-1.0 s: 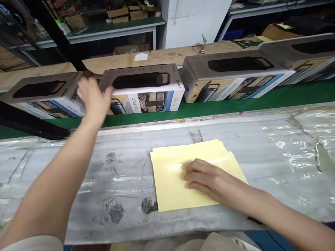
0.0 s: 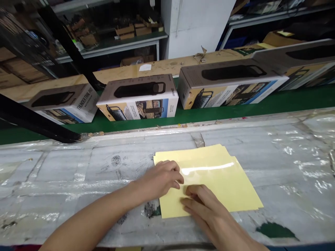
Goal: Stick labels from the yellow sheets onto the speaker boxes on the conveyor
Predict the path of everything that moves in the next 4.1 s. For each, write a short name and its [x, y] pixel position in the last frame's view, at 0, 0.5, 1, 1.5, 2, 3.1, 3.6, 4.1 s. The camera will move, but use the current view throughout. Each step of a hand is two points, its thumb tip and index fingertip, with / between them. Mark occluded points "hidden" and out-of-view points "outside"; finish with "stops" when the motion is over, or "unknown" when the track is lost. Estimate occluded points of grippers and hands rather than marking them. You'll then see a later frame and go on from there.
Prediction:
speaker box: [139, 98] [139, 98] [139, 98] [139, 98] [140, 106] [133, 107] [127, 104] [121, 98]
clear sticker label: hidden [171, 121] [132, 69] [131, 72] [130, 79] hidden hidden hidden
left hand: [179, 185]/[182, 186] [160, 135]/[166, 139] [129, 62]/[135, 65] [131, 72]/[130, 75] [127, 80]/[127, 85] [121, 82]/[122, 86] [122, 80]/[124, 82] [130, 88]/[126, 90]
right hand: [190, 207]/[180, 206] [175, 121]/[176, 121] [133, 73]/[134, 67] [130, 71]/[133, 65] [130, 76]/[130, 67] [132, 84]/[124, 85] [123, 84]/[124, 76] [191, 166]/[188, 172]

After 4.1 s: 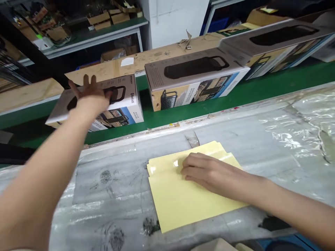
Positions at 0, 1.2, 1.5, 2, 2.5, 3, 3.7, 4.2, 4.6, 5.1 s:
speaker box: [98, 105] [90, 109] [90, 109] [80, 114] [67, 115] [63, 117] [63, 115] [53, 117] stops
clear sticker label: hidden hidden [202, 163] [116, 90] [109, 97] [108, 100] hidden hidden hidden hidden
left hand: [109, 91]/[106, 93] [168, 185]/[174, 179] [162, 169]/[165, 172] [122, 101]/[118, 96] [107, 103]/[99, 94] [105, 103]/[99, 95] [102, 103]/[107, 102] [184, 196]/[184, 195] [181, 193]/[184, 191] [182, 197]/[187, 196]
right hand: [187, 174]/[185, 178] [182, 174]/[185, 183] [204, 163]/[206, 160] [111, 87]/[114, 77] [104, 93]/[103, 85] [97, 88]/[101, 90] [125, 135]/[125, 134] [199, 206]/[194, 212] [206, 210]/[189, 208] [209, 204]/[220, 210]

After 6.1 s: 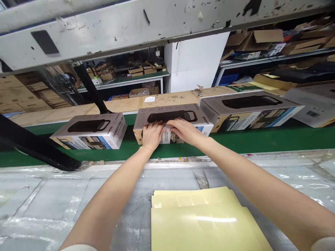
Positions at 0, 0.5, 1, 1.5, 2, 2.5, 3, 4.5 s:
speaker box: [172, 123] [169, 125] [168, 124] [164, 124] [164, 124] [162, 128] [164, 128] [148, 126]
left hand: [164, 129]/[164, 125] [161, 129]/[161, 125] [167, 132]/[165, 121] [186, 225]/[191, 226] [186, 227]/[198, 229] [127, 128]/[130, 129] [128, 126]/[130, 120] [190, 232]/[184, 232]
right hand: [170, 128]/[164, 125] [167, 130]/[166, 119] [196, 180]/[196, 183] [212, 233]/[210, 248] [218, 246]/outside [141, 124]/[143, 119] [123, 119]/[120, 116] [202, 205]/[200, 222]

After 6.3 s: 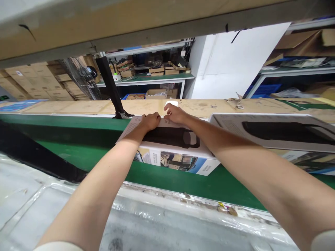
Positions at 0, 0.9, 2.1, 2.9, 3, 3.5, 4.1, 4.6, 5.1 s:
speaker box: [170, 145] [163, 138] [185, 163] [143, 142] [140, 142] [137, 141] [140, 142] [138, 151] [138, 151]
left hand: [159, 117]/[159, 120] [168, 119]/[162, 115] outside [182, 140]/[172, 125] [180, 139]/[170, 125] [178, 138]/[173, 125] [177, 136]/[176, 133] outside outside
right hand: [166, 116]/[163, 111] outside unknown

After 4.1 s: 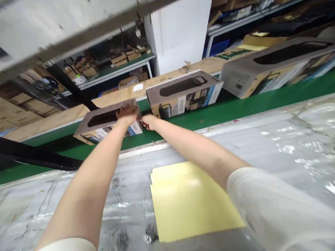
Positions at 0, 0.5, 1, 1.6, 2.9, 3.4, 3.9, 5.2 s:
speaker box: [183, 95] [183, 95] [183, 95] [183, 95] [169, 97] [168, 97] [167, 100] [152, 104]
left hand: [136, 110]/[138, 109] [186, 163]/[186, 161] [206, 206]/[204, 192] [205, 204]/[199, 195] [163, 107]/[164, 100] [167, 106]/[167, 99] [157, 112]/[165, 99] [208, 195]/[209, 194]
right hand: [135, 117]/[136, 119] [212, 188]/[209, 195] [219, 193]/[207, 191] [207, 150]/[214, 154] [168, 102]/[167, 96] [182, 103]/[180, 101] [237, 192]/[226, 193] [193, 140]/[202, 142]

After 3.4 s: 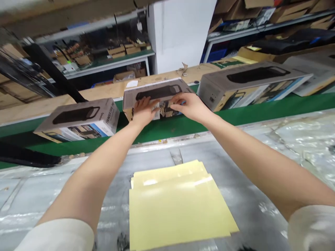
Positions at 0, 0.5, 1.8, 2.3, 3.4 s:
speaker box: [159, 100] [157, 102] [138, 106] [149, 104] [144, 105]
left hand: [157, 108]/[158, 101] [146, 113]/[156, 101] [184, 204]/[186, 203] [119, 106]/[119, 104] [115, 108]/[115, 107]
right hand: [171, 107]/[170, 105] [210, 204]/[200, 203] [174, 149]/[183, 151] [110, 99]/[108, 92] [121, 108]/[116, 109]

